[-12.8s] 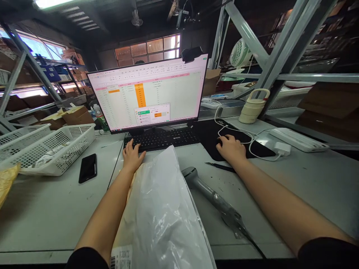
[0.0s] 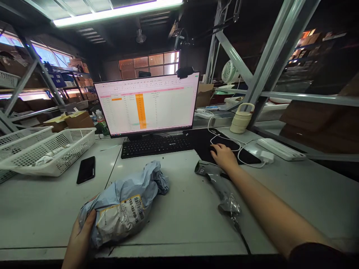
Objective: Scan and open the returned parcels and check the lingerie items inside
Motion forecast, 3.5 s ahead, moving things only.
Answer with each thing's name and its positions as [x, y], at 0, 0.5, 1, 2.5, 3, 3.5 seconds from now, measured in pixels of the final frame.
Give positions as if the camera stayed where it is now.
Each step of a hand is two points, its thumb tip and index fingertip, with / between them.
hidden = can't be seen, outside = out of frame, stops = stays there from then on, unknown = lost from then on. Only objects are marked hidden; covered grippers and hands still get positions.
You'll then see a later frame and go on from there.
grey handheld barcode scanner: [218, 185] [218, 185] [218, 185] [218, 185] [177, 255] [175, 251]
left hand: [94, 204]/[97, 200] [94, 204]/[98, 198] [94, 205]/[98, 197] [81, 205]/[90, 202] stops
right hand: [212, 150]/[211, 146] [209, 150]/[209, 146] [208, 150]/[209, 147] [208, 182]/[223, 159] [164, 250]/[152, 230] outside/[147, 207]

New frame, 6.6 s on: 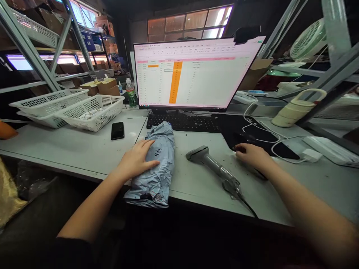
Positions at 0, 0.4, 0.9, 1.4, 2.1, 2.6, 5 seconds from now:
blue-grey plastic mailer bag: [155, 166] [157, 168] [158, 178] [163, 165] [160, 167] [154, 173] hidden
slim black utility knife: [251, 164] [200, 140] [197, 138] [201, 137] [245, 163] stops
clear blue-trimmed pouch with beige bra: hidden hidden hidden hidden hidden [158, 168] [177, 145]
left hand: [158, 160]/[155, 141] [153, 144]/[151, 146] [155, 141]/[149, 150] [152, 146]/[144, 155] [149, 157]/[144, 161] [124, 163]/[132, 153] unknown
right hand: [236, 151]/[231, 149] [199, 143]/[193, 139] [167, 149]/[168, 152] [198, 136]/[194, 136] [157, 174]/[157, 158] [178, 174]/[178, 176] [175, 142]/[177, 139]

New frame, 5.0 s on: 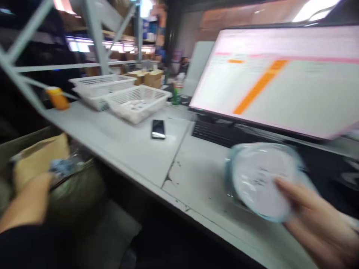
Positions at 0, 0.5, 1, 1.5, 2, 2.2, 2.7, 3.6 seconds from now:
clear blue-trimmed pouch with beige bra: [266, 182] [248, 181] [241, 203] [246, 221] [243, 216] [255, 233] outside [265, 215]
right hand: [266, 177]/[265, 172] [261, 173]/[255, 172] [247, 208]/[228, 203] outside/[290, 251] [309, 252]/[289, 248] [309, 229]/[302, 234] [267, 211]/[255, 206] [267, 219]/[265, 227]

